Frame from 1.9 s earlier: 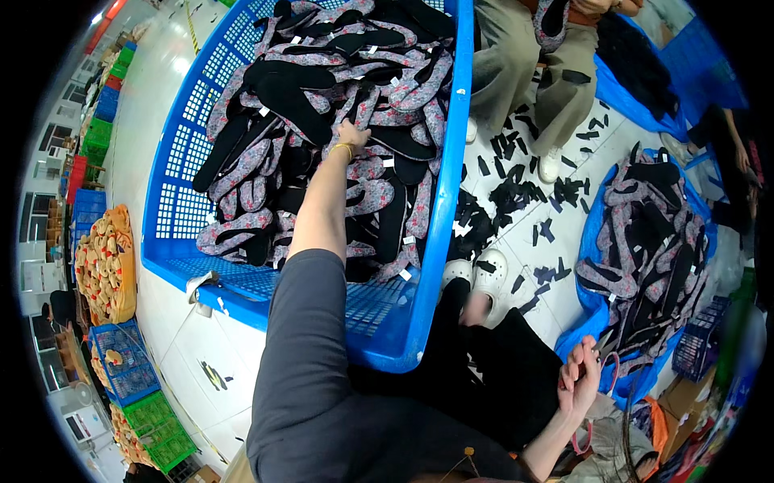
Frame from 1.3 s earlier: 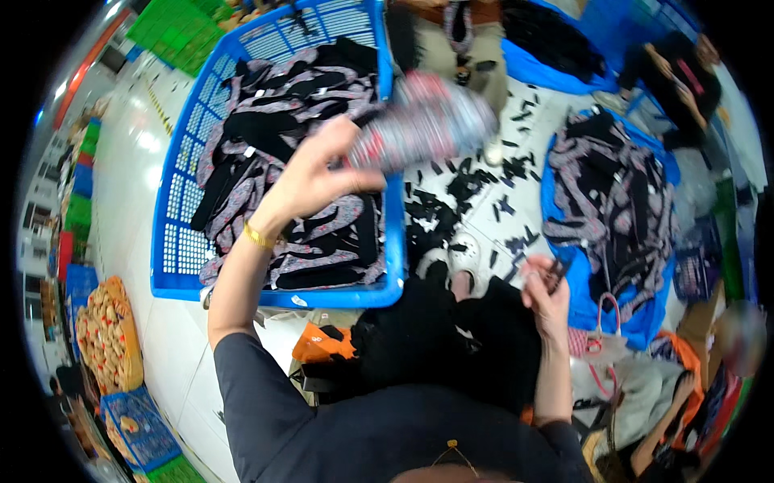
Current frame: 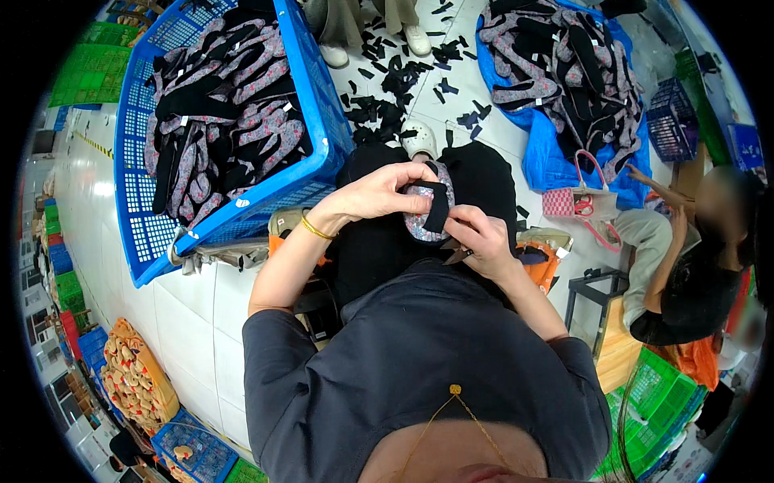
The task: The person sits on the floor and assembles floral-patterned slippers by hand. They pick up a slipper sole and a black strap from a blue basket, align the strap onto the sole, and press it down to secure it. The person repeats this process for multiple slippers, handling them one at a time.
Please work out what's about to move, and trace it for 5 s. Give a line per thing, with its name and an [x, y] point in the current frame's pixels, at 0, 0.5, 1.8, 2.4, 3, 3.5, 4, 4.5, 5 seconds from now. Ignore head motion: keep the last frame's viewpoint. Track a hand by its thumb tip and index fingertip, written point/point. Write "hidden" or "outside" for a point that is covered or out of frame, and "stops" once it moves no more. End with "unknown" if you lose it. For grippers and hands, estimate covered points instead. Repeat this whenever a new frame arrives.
floral slipper with black sole: [429, 203] [416, 210] [415, 201] [418, 201] [426, 148] [525, 62] hidden hidden hidden
floral slipper with black sole: hidden hidden hidden hidden hidden hidden [193, 169] [206, 90] [411, 106]
dark thread snips: [460, 251] [454, 243] [449, 172] [501, 175] [481, 218] [496, 165] [507, 120] [481, 94] [482, 142]
left hand: [431, 208]/[440, 192] [405, 188]/[428, 186] [431, 168]/[434, 160] [398, 139]/[394, 129] [446, 254]/[444, 245] [238, 109]/[238, 106] [188, 167]/[179, 181] [198, 100]/[199, 96] [393, 166]/[410, 164]
right hand: [455, 239]/[445, 225] [437, 243]/[438, 221] [426, 187]/[433, 169] [479, 187]/[476, 179] [482, 204]/[456, 212] [546, 107]/[525, 100] [504, 92]/[495, 90] [462, 92]/[458, 95] [443, 111]/[408, 106]

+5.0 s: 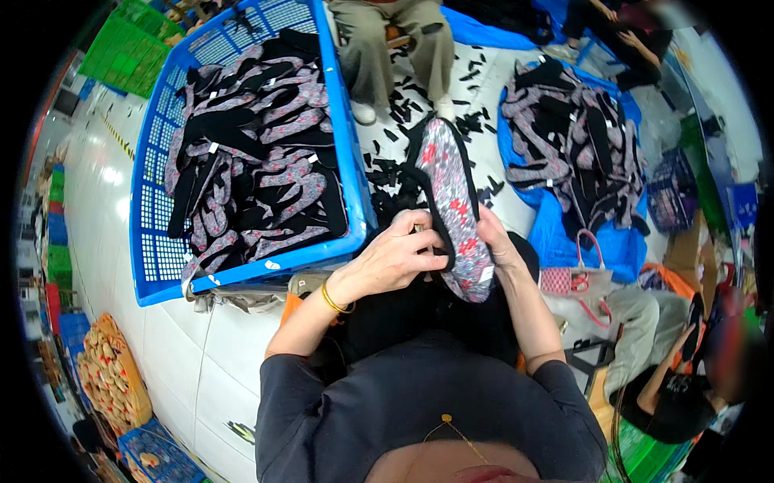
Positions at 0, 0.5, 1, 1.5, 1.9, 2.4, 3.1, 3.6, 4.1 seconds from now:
floral slipper with black sole: [452, 208] [462, 247] [454, 310] [450, 306] [448, 309] [446, 309] [446, 306] [448, 307] [456, 311]
dark thread snips: [503, 240] [495, 289] [500, 293] [507, 301] [495, 283] [491, 298] [482, 305] [488, 285] [493, 294]
left hand: [426, 261]/[444, 263] [446, 239]/[468, 218] [457, 297]/[477, 282] [433, 314]/[460, 272] [431, 327]/[452, 281] [422, 329]/[437, 327] [434, 340]/[442, 336] [432, 332]/[442, 330] [465, 283]/[465, 276]
right hand: [482, 223]/[447, 203] [483, 297]/[492, 274] [493, 302]/[502, 282] [486, 305]/[488, 286] [465, 293]/[466, 290] [486, 299]/[478, 284] [464, 321]/[482, 314] [491, 290]/[495, 290] [487, 306]/[500, 288]

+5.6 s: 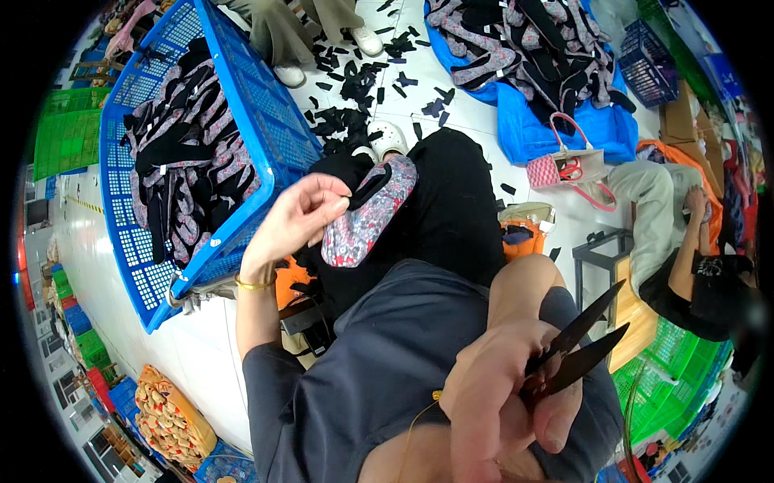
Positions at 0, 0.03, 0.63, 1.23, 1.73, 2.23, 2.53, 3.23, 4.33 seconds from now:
floral slipper with black sole: [369, 213] [368, 215] [372, 131] [391, 161] [391, 177] [392, 185] [388, 192] [381, 173] hidden
dark thread snips: [568, 350] [568, 349] [467, 183] [429, 197] [447, 141] [489, 89] [429, 151] [481, 97] [425, 64]
left hand: [347, 212]/[349, 199] [344, 218]/[346, 202] [345, 190]/[366, 172] [382, 195]/[395, 183] [396, 192]/[400, 175] [386, 185]/[401, 181] [379, 188]/[400, 187] [382, 183]/[391, 170] [202, 160]/[202, 168]
right hand: [536, 450]/outside [537, 453]/outside [442, 188]/[430, 188] [398, 217]/[413, 186] [423, 135]/[424, 132] [479, 97]/[475, 92] [427, 157]/[424, 150] [490, 92]/[470, 97] [412, 75]/[410, 77]

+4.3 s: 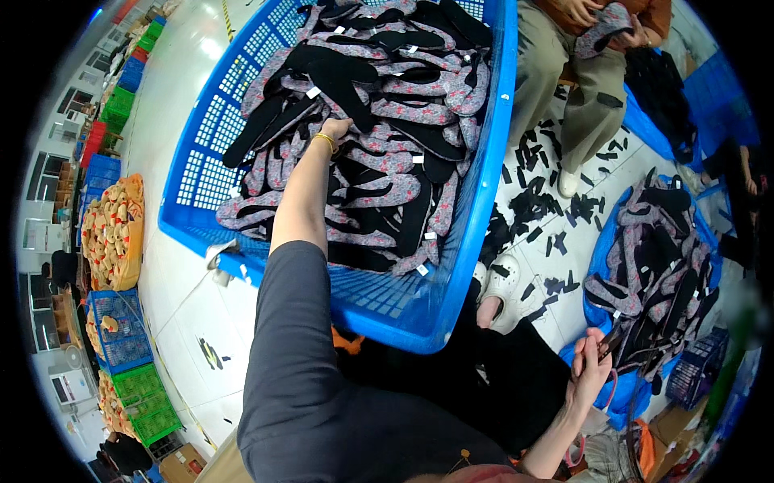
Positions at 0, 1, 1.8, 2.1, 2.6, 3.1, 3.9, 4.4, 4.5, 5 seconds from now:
floral slipper with black sole: [351, 140] [546, 412] [481, 430] [476, 420] [464, 424] [467, 421] [473, 424] [471, 432] [472, 435] [468, 427]
dark thread snips: [608, 341] [558, 454] [520, 429] [524, 428] [514, 436] [504, 433] [541, 432] [537, 439] [537, 438] [513, 436]
left hand: [353, 119]/[345, 123] [568, 422]/[586, 408] [500, 447]/[514, 431] [489, 406]/[502, 404] [484, 421]/[488, 419] [478, 411]/[492, 398] [492, 409]/[498, 404] [488, 440]/[499, 423] [493, 440]/[503, 428] [491, 420]/[506, 414]
right hand: [595, 336]/[591, 331] [534, 437]/[598, 416] [508, 430]/[512, 417] [507, 427]/[506, 422] [479, 444]/[495, 421] [490, 427]/[495, 420] [514, 426]/[510, 426] [507, 435]/[510, 426] [503, 434]/[512, 424] [499, 443]/[519, 426]

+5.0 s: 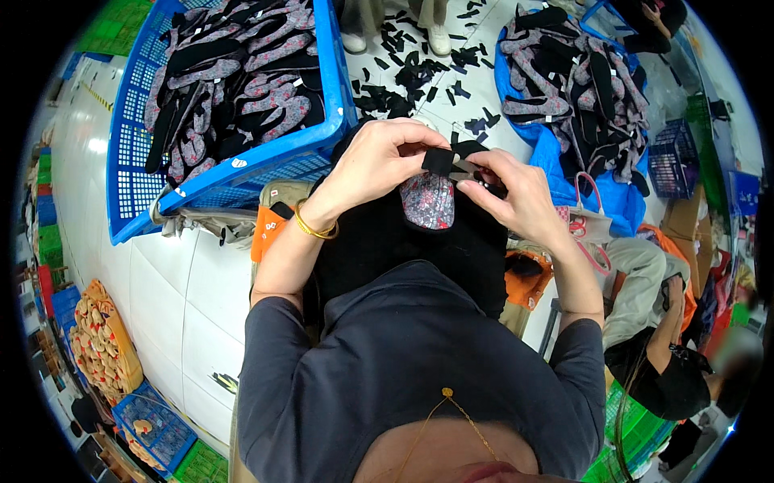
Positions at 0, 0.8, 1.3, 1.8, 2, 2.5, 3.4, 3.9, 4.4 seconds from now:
floral slipper with black sole: [427, 199] [428, 199] [435, 196] [468, 167] [471, 142] [435, 145] hidden hidden hidden
floral slipper with black sole: hidden hidden hidden hidden hidden hidden [274, 122] [280, 132] outside
dark thread snips: [474, 175] [472, 161] [474, 221] [500, 206] [512, 200] [485, 219] [497, 123] [483, 129] [498, 133]
left hand: [432, 159]/[442, 147] [420, 129]/[435, 118] [462, 245]/[456, 224] [468, 277]/[471, 273] [456, 218]/[450, 167] [439, 189]/[444, 158] [253, 84]/[250, 86] [274, 142]/[270, 140] outside
right hand: [465, 187]/[473, 164] [470, 174]/[474, 165] [474, 218]/[458, 242] [502, 210]/[460, 197] [473, 209]/[511, 162] [461, 225]/[470, 199] [480, 124]/[472, 122] [469, 131]/[463, 128] [472, 128]/[470, 99]

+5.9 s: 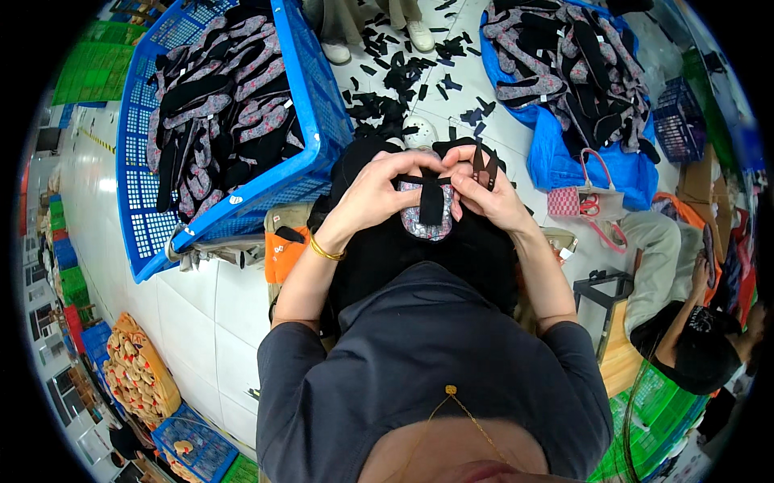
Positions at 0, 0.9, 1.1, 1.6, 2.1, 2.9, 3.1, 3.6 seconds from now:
floral slipper with black sole: [427, 208] [418, 205] [420, 206] [418, 205] [413, 201] [411, 204] [412, 205] [425, 200]
dark thread snips: [484, 168] [490, 173] [484, 168] [478, 185] [482, 163] [443, 173] [445, 174] [469, 204]
left hand: [430, 194]/[437, 169] [412, 199]/[422, 185] [407, 201]/[429, 182] [412, 184]/[416, 177] [405, 176]/[403, 168] [414, 170]/[425, 159] [414, 171]/[427, 161] [437, 201]/[426, 183]
right hand: [458, 177]/[444, 163] [451, 184]/[449, 181] [443, 182]/[443, 178] [440, 195]/[441, 179] [450, 169]/[451, 160] [420, 187]/[437, 167] [425, 189]/[442, 171] [455, 210]/[448, 225]

